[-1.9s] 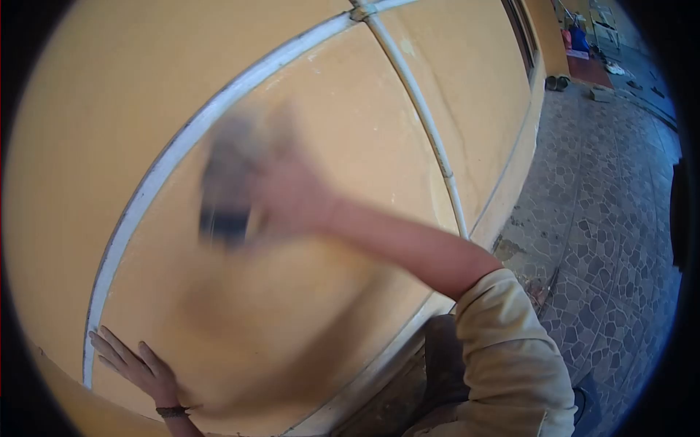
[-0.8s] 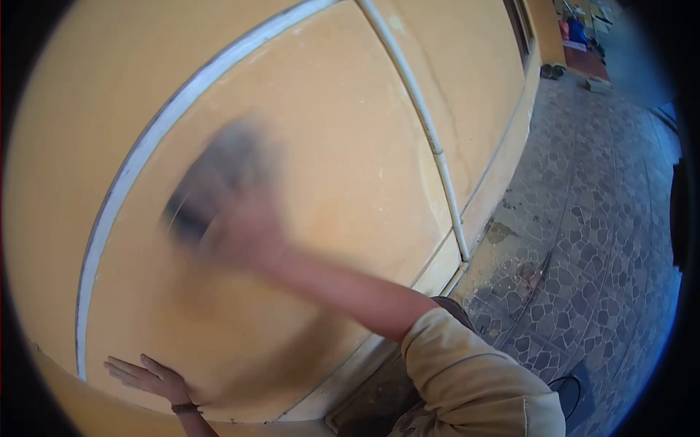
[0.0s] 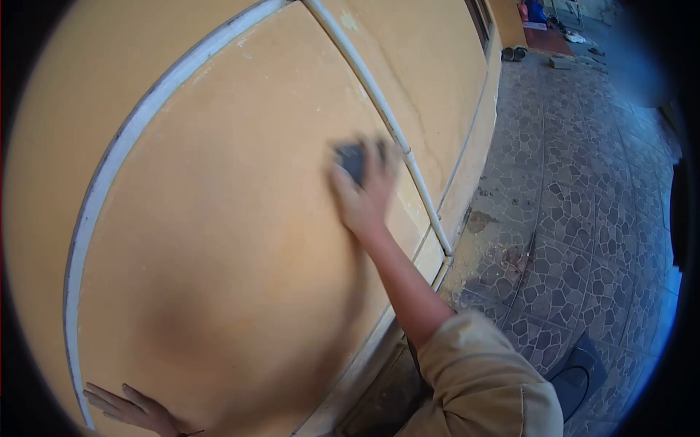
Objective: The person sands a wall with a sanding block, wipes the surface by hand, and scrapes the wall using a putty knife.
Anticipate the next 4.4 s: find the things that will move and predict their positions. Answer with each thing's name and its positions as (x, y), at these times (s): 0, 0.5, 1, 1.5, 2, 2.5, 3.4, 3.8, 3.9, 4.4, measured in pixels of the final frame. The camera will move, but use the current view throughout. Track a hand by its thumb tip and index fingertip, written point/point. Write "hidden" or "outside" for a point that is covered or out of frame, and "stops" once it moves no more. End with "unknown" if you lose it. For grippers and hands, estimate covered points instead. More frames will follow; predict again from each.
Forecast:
sanding block wrapped in dark sandpaper: (363, 160) (377, 183) (370, 197) (373, 208) (377, 241) (386, 258) hidden hidden hidden (416, 236)
left hand: (118, 387)/(87, 384) (122, 387)/(90, 383) (125, 383)/(91, 383) (130, 381)/(94, 379) (132, 380)/(96, 379) (138, 380)/(99, 381) unknown
right hand: (331, 169)/(361, 138) (348, 198)/(377, 166) (343, 212)/(368, 180) (347, 228)/(371, 192) (352, 260)/(374, 226) (357, 273)/(378, 245) unknown

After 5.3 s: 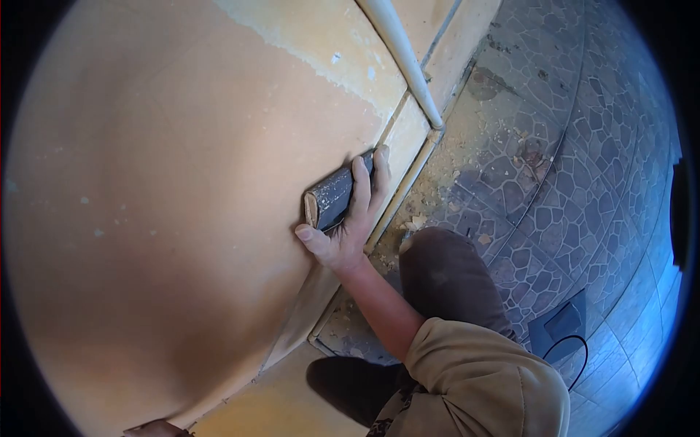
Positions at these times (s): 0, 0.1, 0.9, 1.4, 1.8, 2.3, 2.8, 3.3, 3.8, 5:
sanding block wrapped in dark sandpaper: (341, 191) (341, 191) (343, 191) (332, 191) (334, 193) (317, 254) (381, 231) (341, 241) (387, 144) (333, 230)
left hand: (121, 426)/(111, 430) (121, 410)/(106, 423) (324, 371)/(292, 363) (338, 354)/(324, 333) (335, 326)/(312, 299) (334, 293)/(320, 274) (315, 312)/(292, 300) (226, 331)/(190, 346) (259, 308)/(218, 319) (281, 325)/(237, 313)
right hand: (290, 231)/(352, 161) (287, 226)/(357, 157) (339, 209)/(354, 176) (326, 223)/(354, 180) (332, 214)/(348, 191) (329, 262)/(330, 252) (380, 225)/(376, 217) (331, 240)/(345, 219) (368, 162)/(385, 154) (325, 232)/(346, 206)

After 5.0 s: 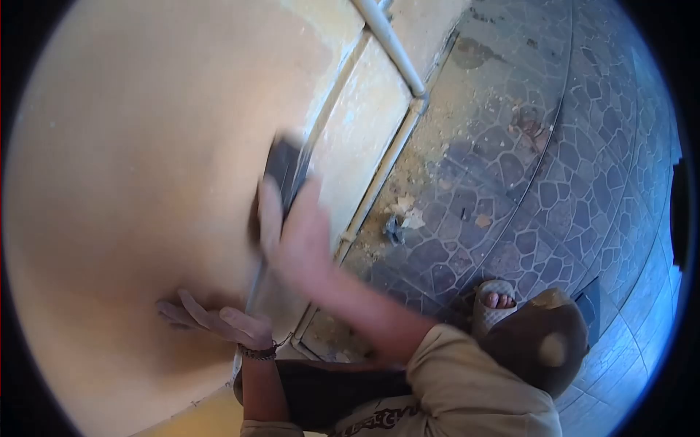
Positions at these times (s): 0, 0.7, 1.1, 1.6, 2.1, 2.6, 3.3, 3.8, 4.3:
sanding block wrapped in dark sandpaper: (281, 186) (239, 215) (251, 191) (332, 83) (213, 243) (222, 158) (207, 176) outside outside
left hand: (220, 307)/(172, 287) (212, 356)/(164, 328) (209, 352)/(162, 327) (222, 342)/(178, 324) (246, 309)/(207, 311) (223, 349)/(171, 339) (140, 346)/(82, 343) unknown
right hand: (267, 185)/(299, 161) (230, 205)/(253, 191) (239, 192)/(273, 170) (285, 137)/(316, 134) (204, 214)/(235, 190) (196, 189)/(231, 172) (187, 208)/(211, 174) (97, 16)/outside (121, 2)/outside

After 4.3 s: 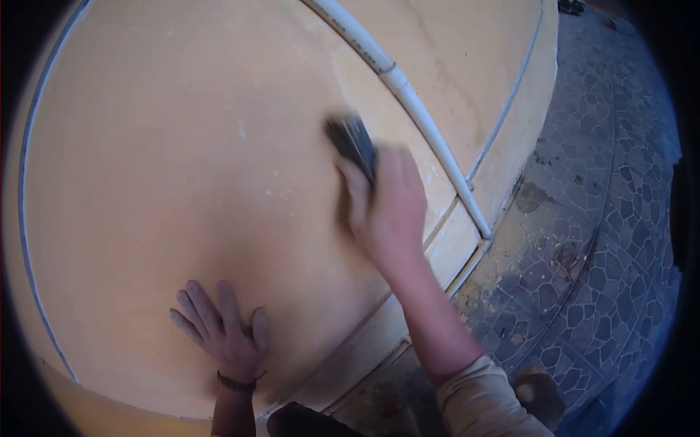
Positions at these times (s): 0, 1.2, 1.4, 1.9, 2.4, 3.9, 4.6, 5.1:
sanding block wrapped in dark sandpaper: (357, 153) (273, 38) (393, 154) (263, 23) outside (319, 86) (443, 213) (337, 256)
left hand: (256, 312)/(217, 283) (181, 279)/(119, 238) unknown
right hand: (351, 171)/(371, 163) (307, 63)/(300, 29) (376, 165)/(379, 137) (262, 46)/(264, 18) outside (319, 106)/(322, 74) (427, 229)/(430, 211) (321, 274)/(316, 250)

